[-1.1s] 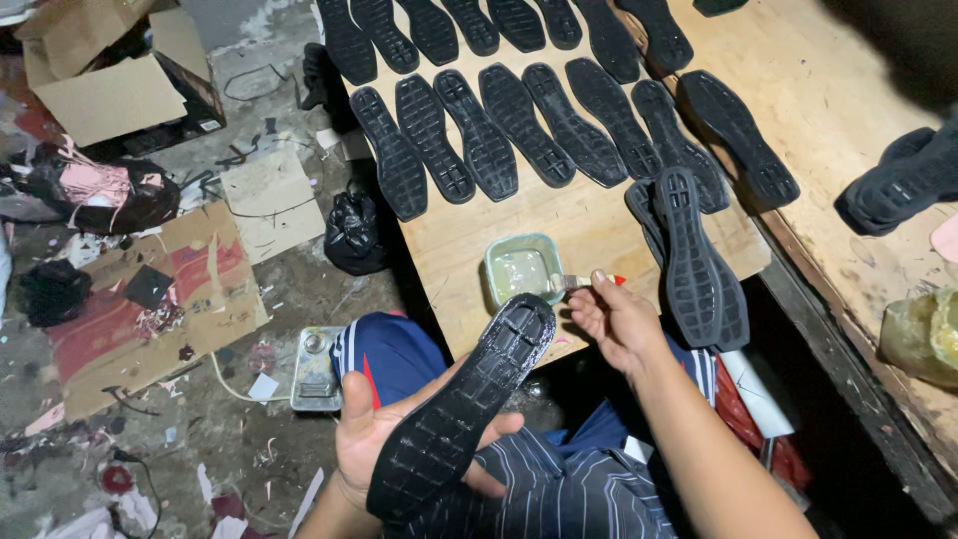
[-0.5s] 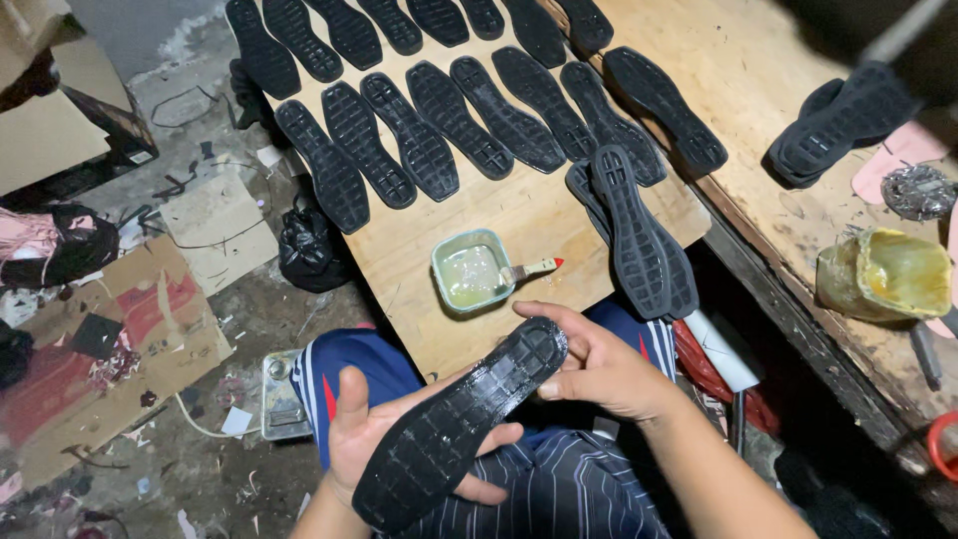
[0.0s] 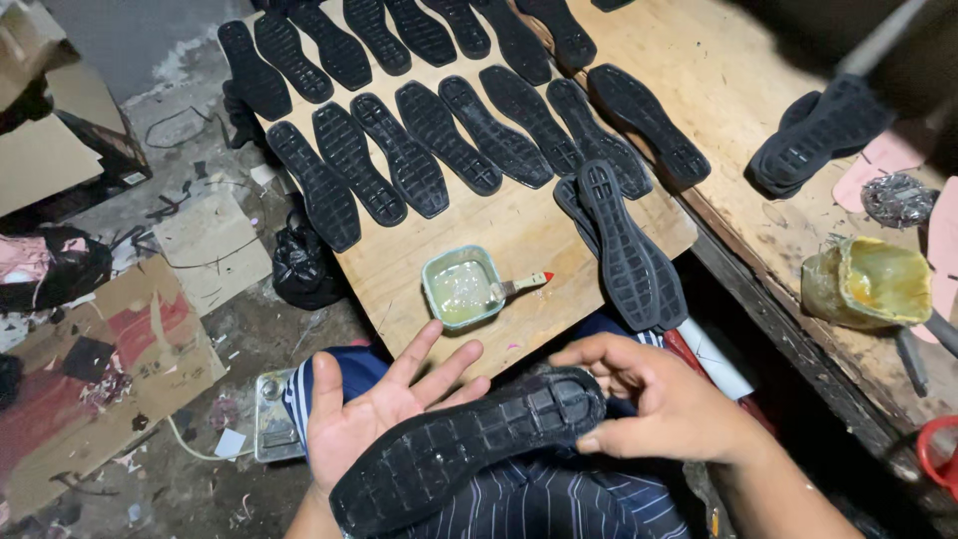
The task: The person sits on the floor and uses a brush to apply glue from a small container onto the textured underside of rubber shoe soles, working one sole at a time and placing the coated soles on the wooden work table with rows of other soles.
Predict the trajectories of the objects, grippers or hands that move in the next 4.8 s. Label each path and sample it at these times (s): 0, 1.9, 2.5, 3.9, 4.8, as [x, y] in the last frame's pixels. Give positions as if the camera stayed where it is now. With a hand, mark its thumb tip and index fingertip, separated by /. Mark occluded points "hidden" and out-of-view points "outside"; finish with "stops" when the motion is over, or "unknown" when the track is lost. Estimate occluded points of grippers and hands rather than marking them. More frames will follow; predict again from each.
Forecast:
black rubber shoe sole: [467, 446] outside stops
black rubber shoe sole: [626, 247] [626, 247] [626, 247] [405, 391] [425, 383]
glue brush with red-tipped handle: [519, 284] [519, 284] [519, 284] [521, 284] [466, 284]
right hand: [593, 447]/[559, 364] [608, 20]/[655, 13] [613, 21]/[629, 19] [530, 273]/[511, 300] [452, 297]/[451, 283]

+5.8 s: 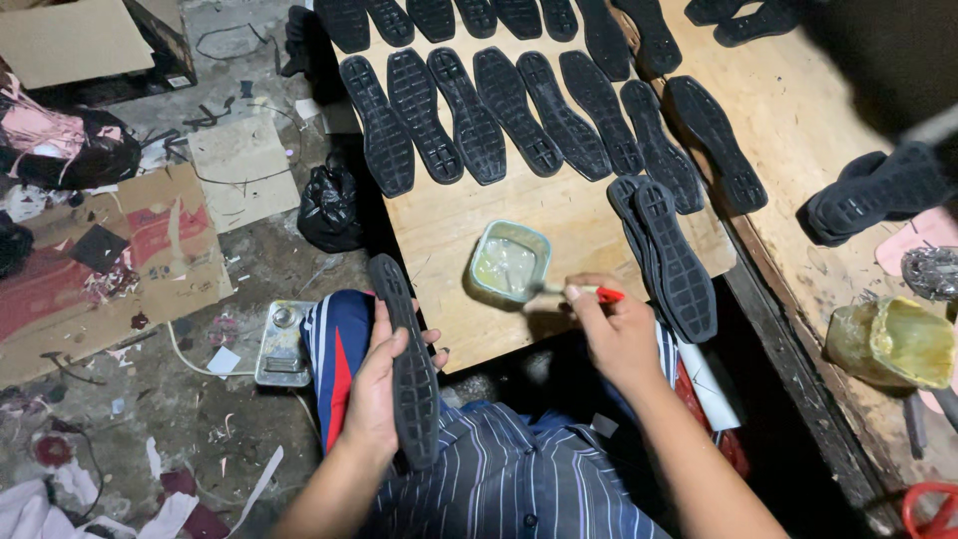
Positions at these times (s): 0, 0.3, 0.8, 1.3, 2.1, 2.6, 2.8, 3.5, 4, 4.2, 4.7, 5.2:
black rubber shoe sole: [409, 361] [402, 360] [445, 389] [450, 389] [455, 377] [444, 355] [453, 334] [456, 313] [454, 282] [467, 280] [454, 258] [469, 241]
glue brush with red-tipped handle: [578, 292] [588, 297] [622, 285] [596, 304] [584, 328] [578, 344] [581, 339] [566, 380] [569, 400] [583, 363] [585, 400] [554, 406]
left hand: [395, 331]/[394, 290] [381, 341]/[426, 281] [436, 386]/[483, 305] [438, 388]/[489, 305] [441, 367]/[481, 272] [420, 329]/[468, 262] [421, 330]/[466, 245] [419, 311]/[462, 231] [411, 306]/[430, 202] [423, 311]/[447, 203] [410, 272]/[437, 191] [433, 283]/[448, 180]
right hand: [574, 294]/[567, 291] [614, 278]/[592, 287] [609, 286]/[615, 272] [576, 308]/[579, 294] [570, 324]/[576, 312] [559, 353]/[556, 337] [566, 342]/[566, 321] [547, 384]/[543, 370] [542, 394]/[543, 374] [556, 367]/[557, 345] [552, 405]/[552, 381] [526, 401]/[527, 381]

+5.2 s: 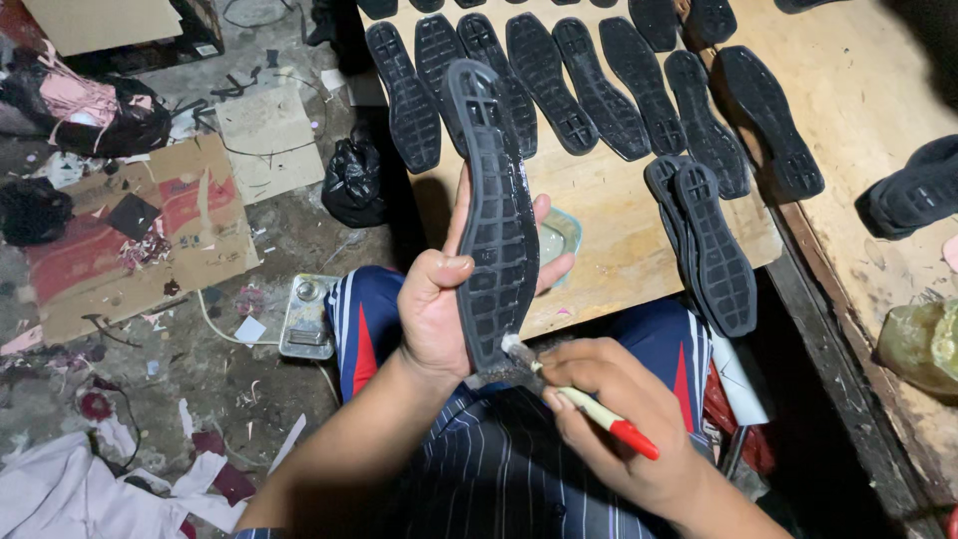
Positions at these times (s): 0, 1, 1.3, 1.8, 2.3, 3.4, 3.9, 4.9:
black rubber shoe sole: [495, 222] [525, 269] [521, 260] [443, 246] [425, 280] [501, 264] [515, 278] [423, 304]
glue brush with red-tipped handle: [578, 397] [585, 415] [581, 411] [586, 254] [541, 248] [577, 340] [579, 339] [558, 249]
left hand: [460, 268]/[478, 157] [486, 254]/[533, 193] [479, 254]/[529, 189] [394, 242]/[445, 184] [386, 258]/[428, 203] [434, 254]/[479, 195] [433, 251]/[505, 205] [322, 257]/[421, 204]
right hand: [553, 396]/[555, 375] [568, 433]/[553, 413] [566, 426]/[550, 405] [573, 263]/[578, 240] [530, 263]/[534, 246] [557, 347]/[559, 329] [557, 355]/[553, 334] [547, 257]/[562, 253]

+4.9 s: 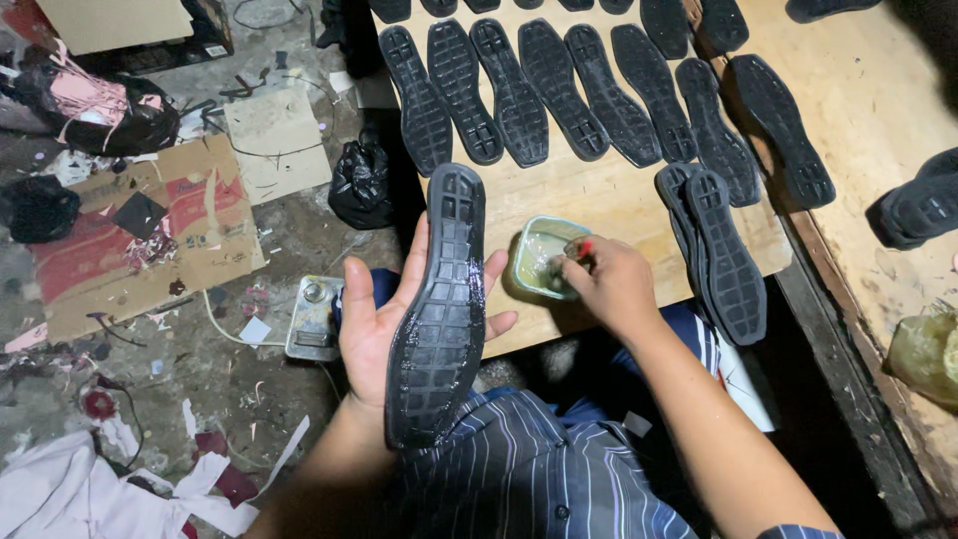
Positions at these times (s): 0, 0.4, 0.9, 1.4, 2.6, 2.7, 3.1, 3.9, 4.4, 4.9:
black rubber shoe sole: [440, 308] [452, 310] [520, 341] [514, 313] [483, 363] [463, 375] [364, 421] [397, 399] [483, 375] [485, 363]
glue brush with red-tipped handle: [570, 255] [626, 282] [633, 283] [584, 382] [687, 290] [657, 296] [672, 295] [635, 316] [681, 287] [620, 303]
left hand: [342, 261]/[440, 209] [370, 266]/[457, 216] [466, 298]/[532, 235] [448, 286]/[505, 228] [466, 313]/[529, 268] [439, 327]/[511, 269] [337, 385]/[437, 282] [378, 357]/[461, 294] [468, 338]/[522, 287] [443, 307]/[526, 282]
right hand: [560, 263]/[574, 258] [626, 272]/[625, 266] [615, 290]/[623, 271] [555, 388]/[565, 366] [664, 293]/[677, 272] [632, 300]/[646, 276] [638, 288]/[649, 269] [609, 331]/[620, 307] [649, 288]/[658, 270] [602, 307]/[605, 293]

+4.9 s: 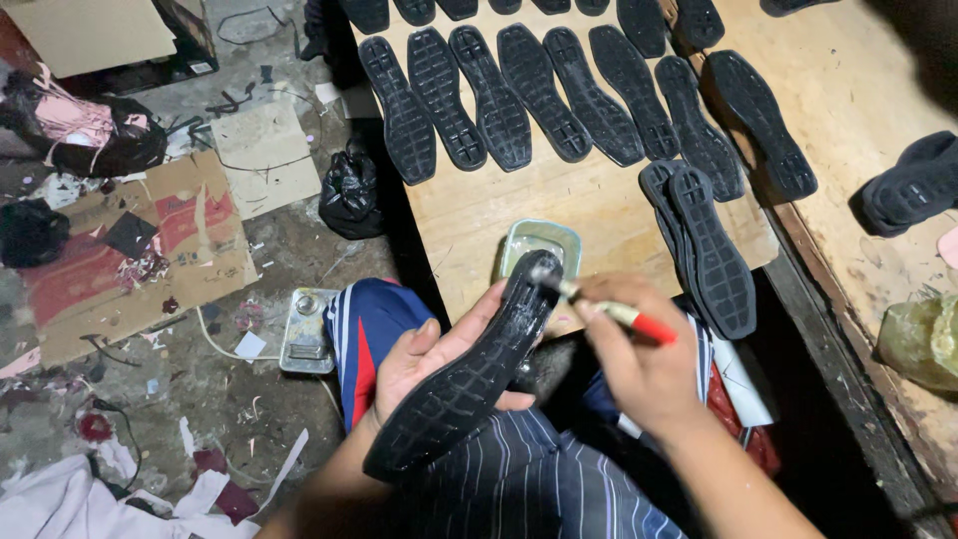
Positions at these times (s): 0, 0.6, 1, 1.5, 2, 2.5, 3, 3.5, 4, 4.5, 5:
black rubber shoe sole: [470, 371] [461, 308] [448, 304] [468, 338] [462, 373] [481, 311] [465, 269] [452, 241] [455, 264] [473, 308] [462, 360]
glue brush with red-tipped handle: [602, 305] [538, 369] [491, 451] [521, 373] [631, 262] [498, 406] [524, 392] [534, 437] [607, 352] [591, 345] [600, 338]
left hand: [425, 318]/[509, 288] [382, 245]/[462, 201] [365, 243]/[445, 199] [386, 271]/[499, 235] [380, 306]/[509, 284] [402, 251]/[492, 212] [375, 235]/[455, 188] [349, 214]/[442, 152] [351, 241]/[450, 180] [375, 272]/[482, 228] [372, 303]/[493, 256]
right hand: [584, 310]/[587, 297] [508, 400]/[510, 380] [498, 452]/[485, 429] [501, 380]/[504, 362] [604, 270]/[611, 252] [480, 416]/[484, 393] [511, 408]/[508, 389] [522, 441]/[518, 430] [578, 364]/[582, 346] [583, 344]/[587, 323] [595, 345]/[591, 323]

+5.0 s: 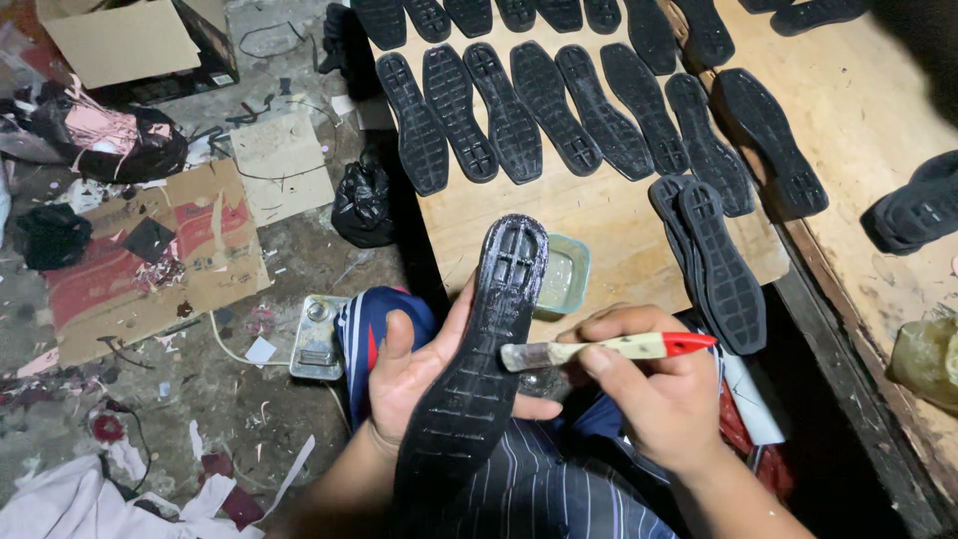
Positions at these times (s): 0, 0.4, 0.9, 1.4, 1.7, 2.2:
black rubber shoe sole: [472, 367] [465, 388] [465, 389] [468, 340] [494, 390] [519, 409]
glue brush with red-tipped handle: [608, 349] [644, 298] [706, 239] [613, 276] stops
left hand: [386, 310]/[503, 267] [393, 331]/[510, 297] [397, 332]/[502, 296] [408, 287]/[479, 254] [451, 290]/[549, 319] [482, 303]/[572, 359]
right hand: [603, 355]/[599, 334] [645, 285]/[645, 269] [692, 234]/[693, 227] [630, 270]/[602, 286] [609, 313]/[600, 300] [623, 412]/[594, 326]

